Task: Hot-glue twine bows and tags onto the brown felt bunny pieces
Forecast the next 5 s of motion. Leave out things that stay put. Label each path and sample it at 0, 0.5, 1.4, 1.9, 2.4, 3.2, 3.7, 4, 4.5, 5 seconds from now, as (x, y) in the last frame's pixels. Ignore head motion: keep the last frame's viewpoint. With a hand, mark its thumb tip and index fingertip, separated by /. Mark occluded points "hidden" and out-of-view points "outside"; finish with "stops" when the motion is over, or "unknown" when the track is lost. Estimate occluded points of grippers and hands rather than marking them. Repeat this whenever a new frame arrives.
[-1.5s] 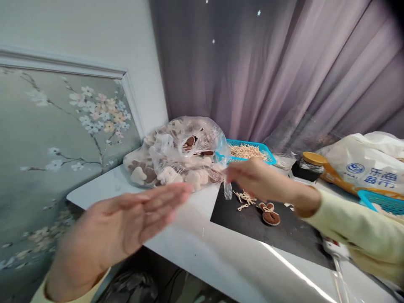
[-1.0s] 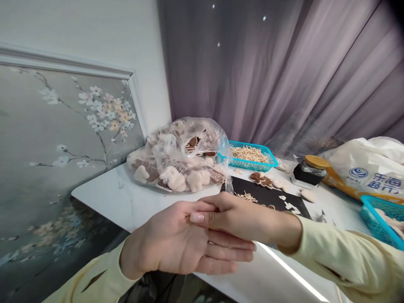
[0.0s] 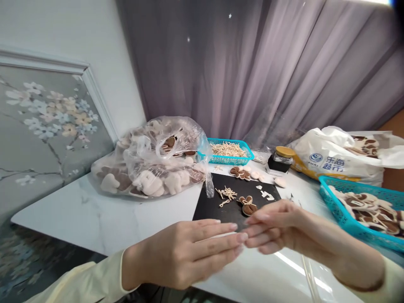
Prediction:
brown felt bunny with twine bow: (249, 207) (249, 207) (253, 199) (251, 203) (253, 203) (252, 204) (251, 204) (251, 203) (250, 203) (248, 200)
white hot glue gun: (305, 225) (305, 225) (346, 219) (330, 233) (314, 246) (313, 243) (314, 244) (314, 242) (314, 240) (311, 233)
left hand: (217, 262)/(237, 251) (256, 212)/(249, 210) (254, 203)/(250, 201) (250, 207)/(253, 206) (250, 207)/(253, 207) (249, 207)/(251, 208) (247, 206)/(250, 207) (247, 206)/(252, 208) (247, 206)/(254, 207) (245, 203)/(248, 207)
right hand: (261, 216)/(258, 229) (343, 254)/(327, 223) (332, 235)/(328, 241) unknown

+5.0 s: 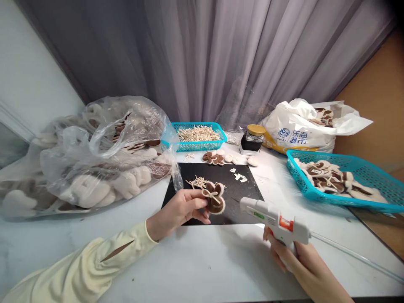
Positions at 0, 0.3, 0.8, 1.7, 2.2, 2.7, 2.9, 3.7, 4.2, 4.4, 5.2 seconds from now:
brown felt bunny with twine bow: (215, 198) (206, 194) (205, 195) (211, 193) (220, 191) stops
white hot glue gun: (278, 222) (274, 199) (270, 192) (280, 192) stops
small white tag: hidden hidden hidden (247, 178) (230, 200) (227, 199) (227, 199) stops
left hand: (210, 204)/(215, 206) (203, 196)/(210, 195) (202, 197)/(209, 196) (207, 197)/(215, 196) (218, 195)/(223, 194) (219, 197)/(223, 197) (219, 197)/(224, 196) (225, 198)/(227, 191) (227, 196)/(228, 191) (227, 197)/(229, 193) (229, 198)/(231, 197)
right hand: (273, 238)/(269, 245) (288, 209)/(278, 200) (295, 198)/(274, 186) (246, 178)/(248, 182) (233, 200)/(239, 202) (230, 198)/(235, 201) (230, 199)/(235, 201) (231, 196)/(236, 200) (230, 197)/(235, 200) (231, 196)/(237, 198) (232, 198)/(239, 191)

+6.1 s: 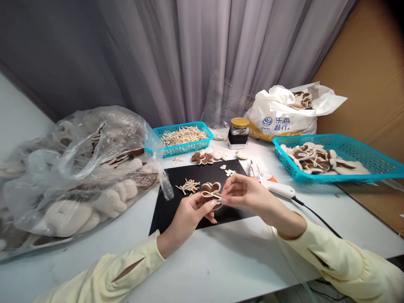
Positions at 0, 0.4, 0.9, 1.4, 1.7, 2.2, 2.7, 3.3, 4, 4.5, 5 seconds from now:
left hand: (216, 201)/(218, 202) (217, 201)/(219, 201) (217, 202)/(219, 203) (217, 202)/(221, 204) (218, 203)/(222, 205) (212, 198)/(218, 193) (214, 204)/(214, 200) (208, 195)/(206, 202) unknown
right hand: (221, 201)/(226, 192) (221, 200)/(225, 190) (221, 202)/(227, 191) (225, 201)/(227, 187) (223, 202)/(225, 187) (226, 198)/(228, 184) (225, 195)/(228, 182) (223, 196)/(227, 185) (221, 195)/(225, 184) (224, 198)/(228, 187) (220, 204)/(222, 188)

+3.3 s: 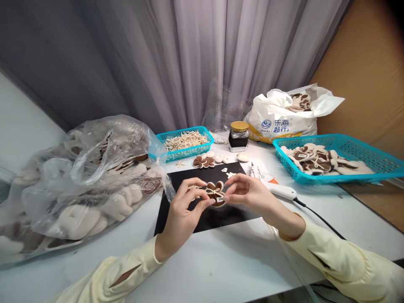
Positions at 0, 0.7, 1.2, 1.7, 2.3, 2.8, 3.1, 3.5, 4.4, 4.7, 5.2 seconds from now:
brown felt bunny with twine bow: (216, 194) (214, 193) (214, 197) (215, 198) (213, 199) (212, 199) (213, 200) (212, 202) (317, 130) hidden hidden
right hand: (224, 198)/(228, 187) (223, 197)/(226, 187) (225, 200)/(229, 189) (221, 205)/(223, 191) (226, 204)/(224, 186) (226, 201)/(222, 186) (224, 208)/(223, 189) (223, 210)/(219, 191) (313, 138)/(326, 127) (284, 151)/(284, 150) (221, 227)/(209, 233)

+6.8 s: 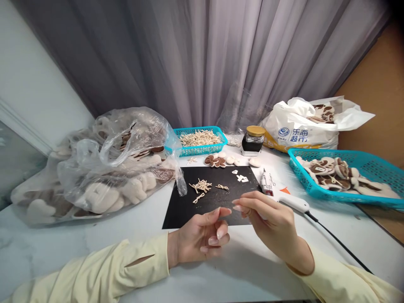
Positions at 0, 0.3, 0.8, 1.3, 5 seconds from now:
left hand: (221, 211)/(230, 214) (219, 210)/(226, 213) (221, 209)/(227, 213) (221, 208)/(227, 211) (219, 162)/(221, 159)
right hand: (246, 204)/(234, 210) (242, 206)/(230, 208) (243, 214)/(228, 211) (241, 213)/(232, 211) (296, 207)/(279, 185)

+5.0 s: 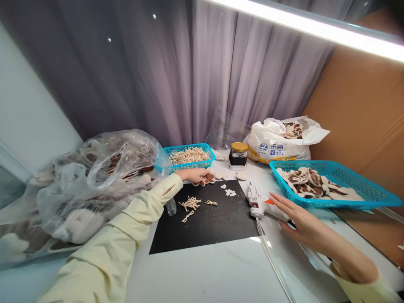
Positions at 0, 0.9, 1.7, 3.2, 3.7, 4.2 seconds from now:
white hot glue gun: (261, 205) (271, 193) (300, 189) hidden hidden (257, 243)
plain brown felt bunny: (201, 180) hidden (234, 199) (204, 209) (212, 221) (212, 221)
plain brown felt bunny: (209, 178) (225, 203) stops
white-backed felt bunny: (229, 175) (229, 181) (215, 189) stops
white-backed felt bunny: (242, 176) (242, 174) (229, 183) stops
left hand: (210, 179)/(212, 176) (240, 179)/(242, 172) (236, 200)/(236, 202) (211, 213)/(205, 212) (222, 228)/(216, 225) (223, 227)/(214, 227)
right hand: (282, 219)/(265, 199) (280, 201)/(272, 188) (290, 204)/(288, 221) unknown

